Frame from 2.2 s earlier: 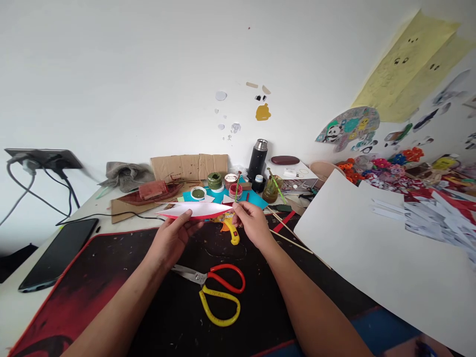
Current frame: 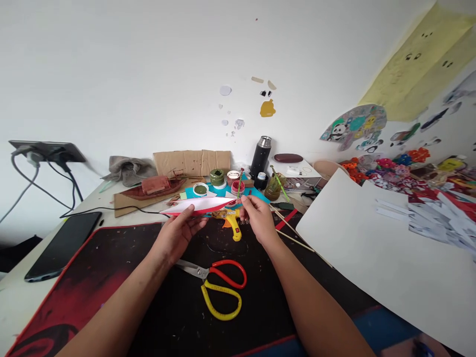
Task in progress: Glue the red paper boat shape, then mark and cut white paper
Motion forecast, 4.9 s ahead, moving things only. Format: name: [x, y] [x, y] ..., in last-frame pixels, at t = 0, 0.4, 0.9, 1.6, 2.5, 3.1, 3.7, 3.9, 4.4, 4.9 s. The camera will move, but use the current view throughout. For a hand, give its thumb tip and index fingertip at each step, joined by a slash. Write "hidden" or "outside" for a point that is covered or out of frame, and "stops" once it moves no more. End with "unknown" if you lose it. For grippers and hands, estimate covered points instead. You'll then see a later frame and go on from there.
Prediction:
red and white paper boat shape: [200, 206] [201, 206] [201, 208] [200, 208] [200, 207] [194, 205] [197, 216] [207, 227] [217, 232] [216, 230]
left hand: [196, 207]/[196, 206] [194, 208]/[198, 208] [193, 205]/[199, 208] [190, 205]/[198, 208] [191, 205]/[196, 209] [179, 201]/[182, 202] [187, 198]/[187, 203] [202, 206]/[197, 211] [216, 216]/[213, 209] [216, 219]/[213, 211]
right hand: [241, 194]/[239, 205] [236, 199]/[237, 201] [237, 198]/[238, 203] [235, 198]/[236, 200] [235, 199]/[235, 204] [230, 206]/[231, 210] [231, 201]/[231, 207] [223, 208]/[223, 211] [215, 218]/[215, 216] [220, 211]/[219, 215]

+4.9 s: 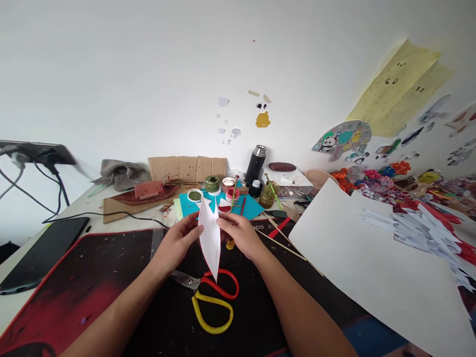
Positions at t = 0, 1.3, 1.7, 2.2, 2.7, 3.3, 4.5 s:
red and white paper boat shape: [210, 238] [206, 239] [209, 247] [209, 250] [211, 247] [220, 250] [211, 262]
left hand: [210, 226]/[207, 218] [208, 224]/[205, 211] [211, 230]/[209, 218] [211, 227]/[209, 222] [210, 224]/[204, 220] [207, 223]/[215, 225] [205, 225]/[203, 239]
right hand: [214, 218]/[213, 223] [210, 226]/[207, 224] [211, 224]/[211, 221] [211, 225]/[207, 227] [213, 223]/[210, 225] [206, 230]/[206, 233] [214, 221]/[210, 227]

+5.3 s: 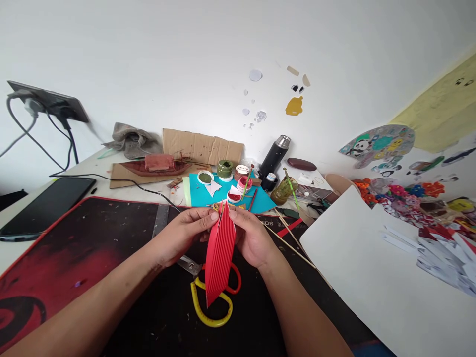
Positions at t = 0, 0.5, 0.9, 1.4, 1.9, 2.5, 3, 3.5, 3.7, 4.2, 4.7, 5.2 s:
red and white paper boat shape: [220, 253] [221, 255] [221, 254] [227, 256] [229, 247] [218, 255] [221, 227] [221, 227] [220, 231] [222, 236] stops
left hand: [221, 214]/[219, 226] [224, 217]/[221, 229] [224, 214]/[217, 229] [220, 206]/[221, 219] [227, 223]/[227, 221] [226, 228]/[226, 218] [228, 217]/[215, 204] [228, 216]/[220, 207] [220, 208]/[216, 203] [224, 210]/[218, 207] stops
right hand: [227, 210]/[221, 213] [227, 210]/[219, 210] [227, 208]/[220, 211] [237, 200]/[225, 209] [241, 197]/[232, 207] [235, 201]/[228, 209] [244, 196]/[230, 199] [227, 209]/[226, 206] [225, 210]/[224, 208] [228, 209]/[225, 208] [228, 211]/[224, 210] [225, 211]/[222, 211]

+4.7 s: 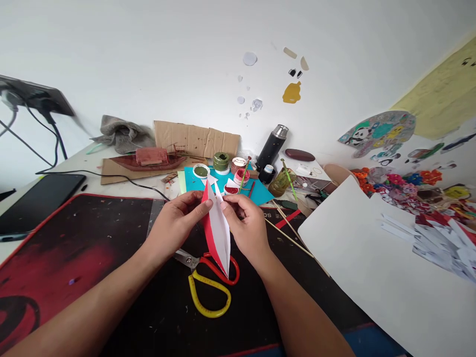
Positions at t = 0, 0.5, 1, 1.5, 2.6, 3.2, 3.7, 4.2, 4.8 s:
right hand: [223, 204]/[220, 203] [221, 204]/[218, 204] [221, 205]/[219, 207] [223, 204]/[219, 206] [219, 204]/[220, 204] [212, 209]/[218, 203] [212, 208]/[218, 203] [210, 210]/[218, 202] [213, 207]/[221, 198]

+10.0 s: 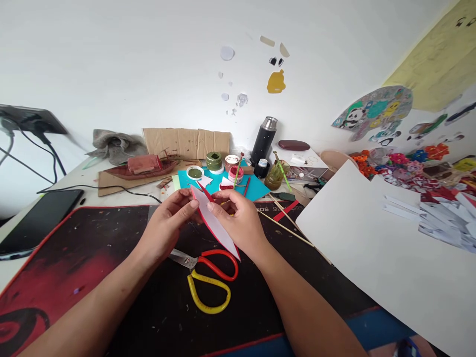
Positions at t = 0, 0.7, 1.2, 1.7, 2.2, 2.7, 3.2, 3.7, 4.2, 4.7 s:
red and white paper boat shape: [215, 221] [212, 221] [211, 222] [211, 219] [210, 219] [209, 216] [205, 217] [204, 217] [215, 225] [216, 236]
left hand: [200, 199]/[200, 195] [199, 198]/[196, 199] [197, 197]/[195, 200] [197, 199]/[193, 200] [198, 198]/[193, 199] [199, 200]/[195, 202] [190, 194]/[192, 200] [183, 187]/[191, 199] [192, 194]/[191, 195] [191, 195]/[190, 200]
right hand: [207, 205]/[210, 200] [209, 206]/[205, 201] [208, 207]/[201, 202] [207, 207]/[203, 203] [208, 206]/[204, 204] [210, 206]/[205, 205] [205, 210]/[201, 207] [207, 208]/[201, 206] [211, 205]/[202, 207] [206, 211]/[195, 215]

